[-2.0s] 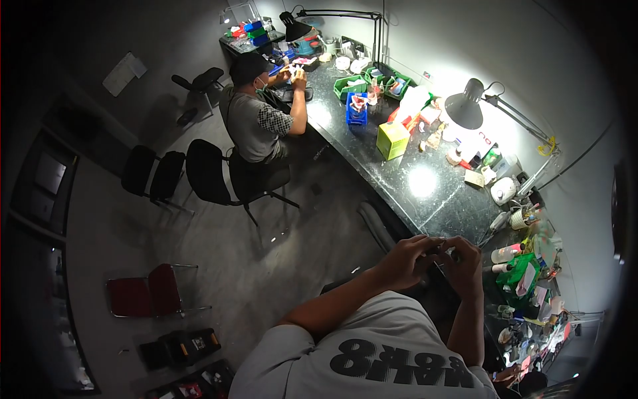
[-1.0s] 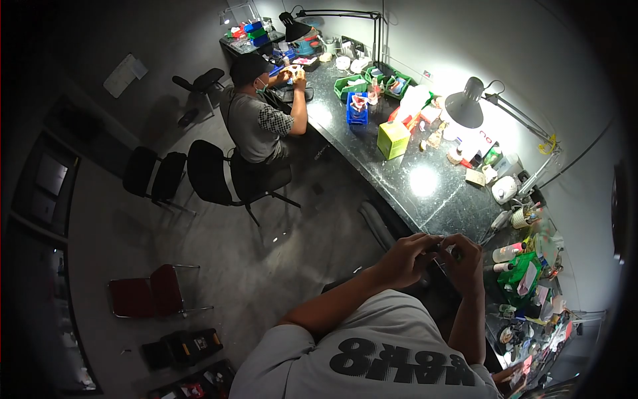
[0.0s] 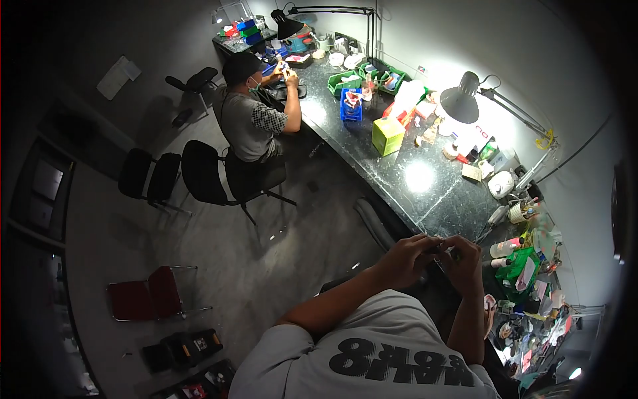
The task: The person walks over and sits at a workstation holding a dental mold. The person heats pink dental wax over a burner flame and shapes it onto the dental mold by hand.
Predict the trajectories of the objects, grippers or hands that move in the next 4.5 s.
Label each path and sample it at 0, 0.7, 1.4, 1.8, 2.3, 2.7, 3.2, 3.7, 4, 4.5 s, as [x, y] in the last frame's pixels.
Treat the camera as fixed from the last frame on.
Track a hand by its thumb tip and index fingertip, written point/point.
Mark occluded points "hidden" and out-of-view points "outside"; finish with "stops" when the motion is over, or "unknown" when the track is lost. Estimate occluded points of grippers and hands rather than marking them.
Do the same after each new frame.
white dental mold: [489, 302] [489, 302] [489, 302] [489, 302] [485, 300] [482, 300] [360, 263] [199, 267] [176, 235] [144, 211]
small dark round cap: hidden [431, 228] [404, 212] [434, 168] hidden hidden hidden hidden hidden hidden
left hand: [436, 254]/[443, 238] [435, 232]/[439, 218] [404, 200]/[404, 209] [436, 192]/[421, 180] [380, 231]/[374, 218] [279, 317]/[279, 320] [247, 292]/[247, 288] [198, 261]/[206, 259] [178, 234]/[181, 231] [147, 210]/[149, 208]
right hand: [442, 250]/[446, 246] [455, 269]/[461, 272] [474, 312]/[474, 318] [480, 316]/[478, 322] [487, 300]/[482, 305] [481, 298]/[478, 303] [365, 264]/[364, 266] [204, 264]/[213, 262] [179, 226]/[187, 229] [169, 182]/[175, 185]

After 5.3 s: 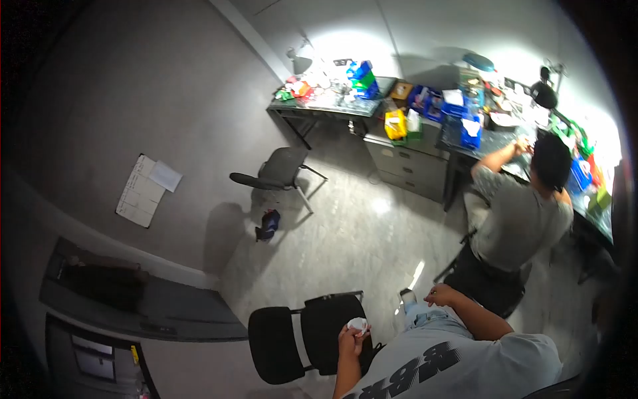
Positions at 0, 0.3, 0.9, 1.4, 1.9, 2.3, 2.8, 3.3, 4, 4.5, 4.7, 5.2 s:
white dental mold: [358, 326] [311, 287] [275, 165] [297, 116] [292, 100] [304, 105] [296, 106] [289, 108] [286, 119] [301, 99] stops
lime green lighter: hidden hidden hidden [373, 122] [365, 106] stops
left hand: [357, 327]/[357, 318] [311, 291]/[312, 282] [275, 168]/[279, 164] [295, 118]/[300, 117] [290, 101]/[296, 103] [303, 104]/[308, 107] [296, 105]/[299, 106] [292, 109]/[296, 109] [284, 119]/[288, 116] [300, 98]/[303, 95] stops
right hand: [424, 296]/[428, 299] [377, 227]/[383, 229] [357, 168]/[360, 169] [367, 120]/[370, 123] [361, 114]/[364, 117] [318, 140]/[320, 144] [326, 158]/[327, 162] [330, 155]/[334, 158] [313, 131]/[313, 130] [322, 83]/[321, 82] [332, 82]/[332, 79] [331, 90]/[331, 89]

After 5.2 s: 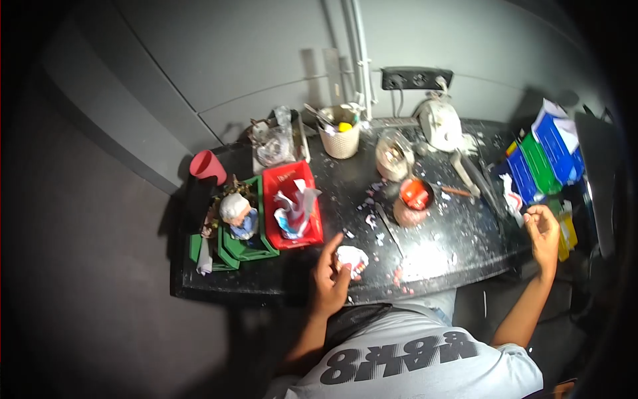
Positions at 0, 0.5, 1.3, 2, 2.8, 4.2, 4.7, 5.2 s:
white dental mold: [351, 261] [358, 254] [369, 260] [370, 263] [371, 262] [368, 261] stops
grey cabinet drawer: hidden [534, 270] [532, 274] [546, 287] [540, 295] stops
left hand: [349, 261]/[340, 235] [360, 259]/[353, 231] [374, 262]/[367, 237] [374, 264]/[367, 238] [374, 261]/[368, 239] [370, 261]/[363, 238] stops
right hand: [527, 213]/[529, 213] [509, 297]/[527, 280] [506, 292]/[517, 280] [533, 303]/[536, 304] [535, 313]/[538, 314] [535, 315]/[534, 319] [536, 312]/[533, 318] [538, 310]/[533, 317]

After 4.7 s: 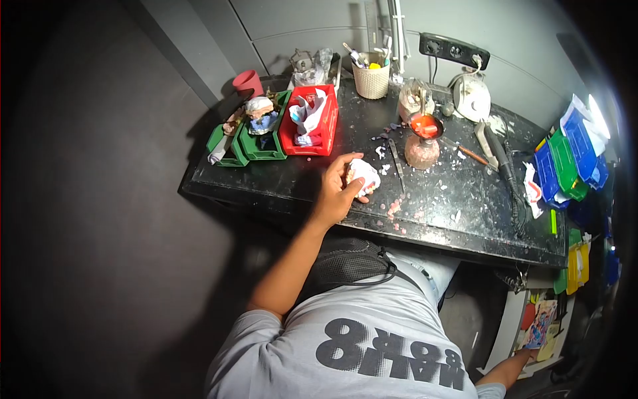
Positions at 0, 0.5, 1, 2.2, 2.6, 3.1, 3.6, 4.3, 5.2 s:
white dental mold: [364, 177] [361, 177] [361, 177] [360, 176] [361, 177] [360, 177] [359, 178] [361, 180] [422, 243]
pink wax sheet: hidden hidden hidden hidden hidden hidden [518, 356] [504, 390] [507, 342]
white paper sheet: hidden hidden hidden hidden hidden hidden [530, 350] [515, 390] [461, 266]
left hand: [365, 178]/[363, 154] [363, 178]/[362, 154] [362, 178]/[361, 153] [362, 177]/[361, 153] [363, 177]/[361, 153] [361, 177]/[361, 153] [361, 176]/[361, 153] [366, 176]/[363, 151] [444, 256]/[432, 249]
right hand: [526, 346]/[521, 352] [529, 345]/[522, 351] [532, 346]/[522, 352] [528, 353]/[525, 353] [528, 354]/[525, 353] [526, 356]/[524, 355] [524, 354]/[525, 352] [511, 394]/[510, 395] [505, 282]/[512, 273]

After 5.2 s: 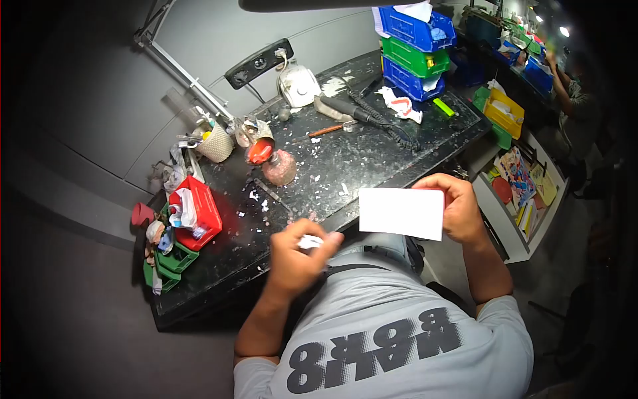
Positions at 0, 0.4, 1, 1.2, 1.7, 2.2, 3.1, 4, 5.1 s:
white dental mold: [310, 242] [369, 242] [334, 233] [357, 249] [364, 251] [355, 257] [284, 251] [270, 240] [276, 238]
pink wax sheet: [488, 233] [403, 207] [542, 205] [522, 247] [506, 232] [480, 245] [470, 163] [307, 200] [309, 159]
white paper sheet: [401, 212] [362, 215] [366, 201] [364, 202] [370, 203] [364, 207] [447, 128] stops
grey cabinet drawer: [519, 190] [519, 190] [518, 189] [520, 191] [516, 177] [512, 158] hidden hidden hidden
left hand: [337, 236]/[324, 239] [391, 231]/[371, 240] [356, 216]/[357, 222] [360, 213]/[363, 224] [368, 218]/[374, 222] [358, 224]/[363, 230] [266, 220]/[290, 222] [261, 199]/[278, 199] [271, 206]/[272, 193]
right hand: [416, 204]/[416, 192] [396, 203]/[394, 194] [558, 188]/[549, 185] [534, 235]/[534, 243] [519, 215]/[522, 225] [466, 194]/[460, 197] [483, 114]/[497, 111] [332, 218]/[317, 176] [326, 165]/[321, 146]

